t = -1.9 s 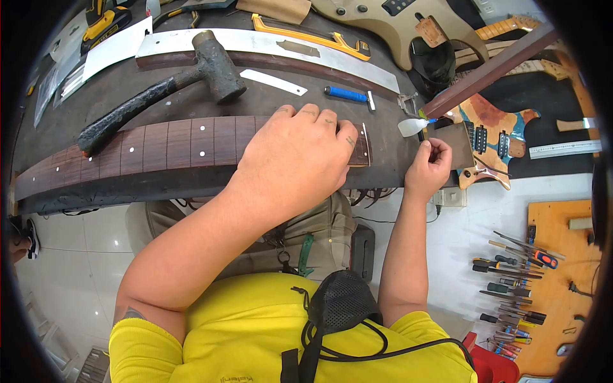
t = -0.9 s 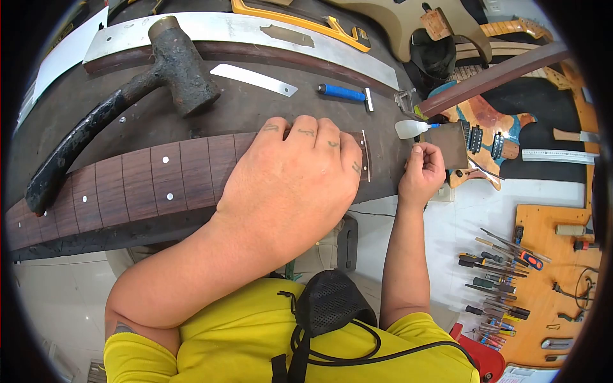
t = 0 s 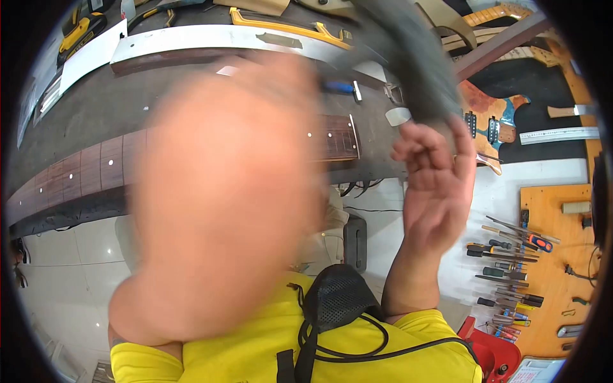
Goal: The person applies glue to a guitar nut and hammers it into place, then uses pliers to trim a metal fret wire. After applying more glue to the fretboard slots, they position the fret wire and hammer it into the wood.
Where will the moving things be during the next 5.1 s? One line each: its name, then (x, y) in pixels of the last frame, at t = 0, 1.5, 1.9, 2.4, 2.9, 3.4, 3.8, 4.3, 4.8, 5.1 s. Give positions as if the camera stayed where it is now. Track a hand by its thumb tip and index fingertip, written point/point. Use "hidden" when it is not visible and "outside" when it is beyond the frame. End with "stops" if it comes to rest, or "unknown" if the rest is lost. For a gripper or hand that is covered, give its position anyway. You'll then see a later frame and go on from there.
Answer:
black mallet with brass face: (378, 53) (400, 186) (399, 184) (398, 184) (400, 167) (398, 114) (397, 112) (398, 106) (413, 155) (389, 162)
left hand: (275, 136)/(288, 74) (274, 165)/(289, 104) (271, 167)/(291, 105) (268, 169)/(291, 106) (270, 161)/(291, 103) (279, 134)/(282, 108) (277, 129)/(274, 109) (279, 138)/(279, 111) (279, 160)/(290, 105) (291, 162)/(293, 102)
right hand: (466, 174)/(447, 119) (378, 164)/(404, 144) (375, 165)/(394, 145) (372, 168)/(393, 146) (373, 154)/(391, 130) (366, 89)/(372, 89) (361, 94)/(369, 91) (356, 95)/(362, 92) (397, 154)/(409, 132) (397, 177)/(406, 142)

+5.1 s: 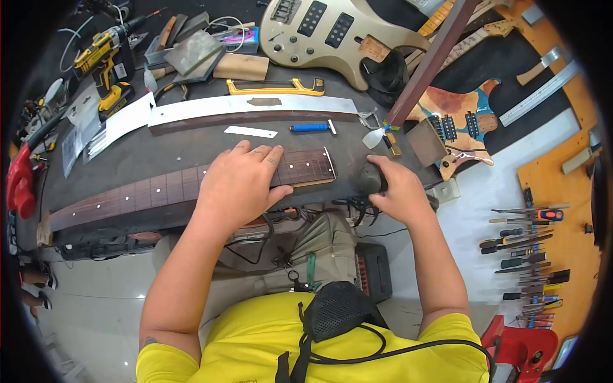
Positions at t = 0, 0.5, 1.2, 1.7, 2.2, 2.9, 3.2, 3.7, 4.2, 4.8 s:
left hand: (280, 187)/(274, 146) (286, 187)/(277, 147) (259, 198)/(255, 153) (246, 180)/(235, 147) (97, 142)/(97, 140) (98, 135)/(95, 137) (98, 135)/(96, 134) (80, 117)/(82, 112) (164, 99)/(168, 99) (206, 90)/(211, 85)
right hand: (375, 189)/(374, 157) (384, 178)/(375, 155) (341, 198)/(345, 179) (339, 198)/(341, 179) (337, 197)/(340, 178) (338, 200)/(339, 182) (340, 199)/(345, 183) stops

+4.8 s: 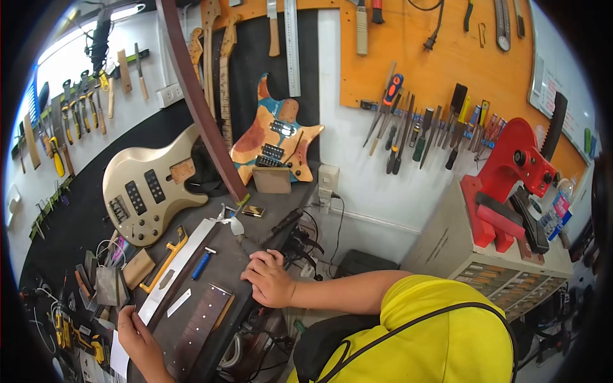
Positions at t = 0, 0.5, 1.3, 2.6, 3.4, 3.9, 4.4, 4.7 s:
left hand: (132, 311)/(132, 306) (143, 329)/(141, 322) (187, 363)/(176, 357) (192, 362)/(178, 354) stops

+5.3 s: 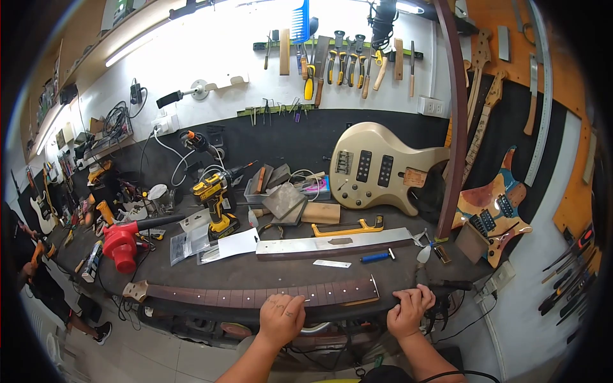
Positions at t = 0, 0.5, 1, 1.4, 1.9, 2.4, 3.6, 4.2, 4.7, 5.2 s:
yellow and grey handled cutting pliers: (351, 60) (351, 60) (351, 57) (352, 55) (368, 132) (382, 320) (355, 336) (350, 339) (351, 343) (345, 343)
short metal fret wire: (306, 300) (306, 302) (303, 303) (303, 301) (304, 300) (315, 307) (314, 319) (309, 321) (306, 326) hidden
left hand: (301, 302)/(303, 297) (299, 304)/(301, 296) (298, 309)/(298, 299) (299, 309)/(298, 297) (298, 303)/(300, 293) (305, 307)/(311, 301) (300, 322)/(312, 313) (295, 324)/(307, 316) (295, 327)/(302, 322) (296, 325)/(293, 323)
right hand: (397, 306)/(397, 294) (369, 142)/(371, 148) (322, 70)/(338, 66) (326, 69)/(343, 66) (361, 172)/(360, 158) (385, 357)/(387, 352) (377, 362)/(351, 354) (368, 365)/(360, 362) (367, 365)/(347, 349) (367, 361)/(347, 337)

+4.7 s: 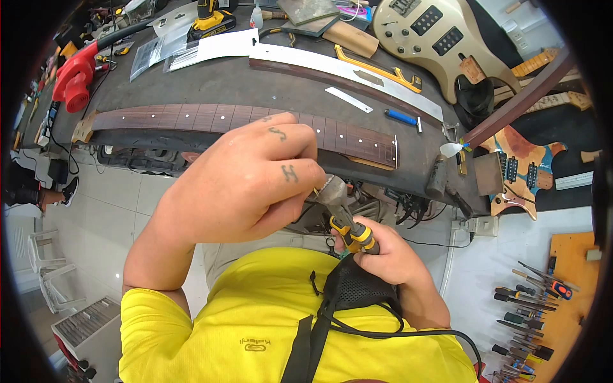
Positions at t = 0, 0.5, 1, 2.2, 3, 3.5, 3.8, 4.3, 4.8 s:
yellow and grey handled cutting pliers: (345, 217) (337, 214) (334, 214) (332, 216) (352, 198) (350, 200) (349, 202) (353, 206) (352, 201)
short metal fret wire: (315, 190) hidden hidden (301, 174) (320, 164) (316, 165) (317, 168) (311, 186) (324, 168)
left hand: (295, 185)/(313, 181) (295, 181)/(294, 177) (291, 182)/(289, 177) (295, 177)/(285, 175) (308, 164)/(319, 171) (304, 170)/(313, 167) (303, 177)/(312, 170) (305, 169)/(337, 156) (287, 207)/(368, 181)
right hand: (358, 258)/(339, 226) (358, 252)/(344, 209) (359, 254)/(337, 200) (354, 251)/(338, 210) (352, 245)/(347, 217) (353, 251)/(345, 217) (353, 249)/(345, 217) (352, 249)/(336, 218) (350, 252)/(334, 217)

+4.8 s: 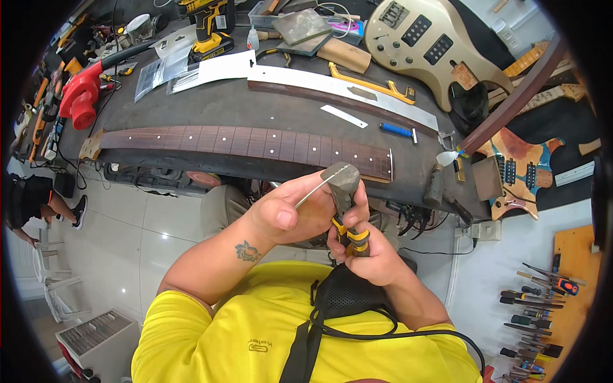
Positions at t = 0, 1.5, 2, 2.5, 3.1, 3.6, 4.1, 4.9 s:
yellow and grey handled cutting pliers: (349, 214) (345, 216) (341, 217) (340, 223) (341, 227) (341, 228) (342, 225) (341, 222)
short metal fret wire: (319, 185) (317, 173) (311, 179) (309, 185) (310, 188) (313, 194) stops
left hand: (281, 222)/(359, 195) (302, 179)/(314, 172) (294, 186)/(310, 181) (300, 191)/(317, 185) (299, 194)/(320, 188) (295, 202)/(315, 196) (293, 201)/(314, 193) (282, 232)/(357, 195)
right hand: (348, 263)/(332, 230) (350, 264)/(338, 206) (350, 265)/(338, 204) (350, 272)/(340, 199) (357, 273)/(339, 228) (352, 273)/(339, 216) (350, 269)/(336, 241) (337, 258)/(324, 234)

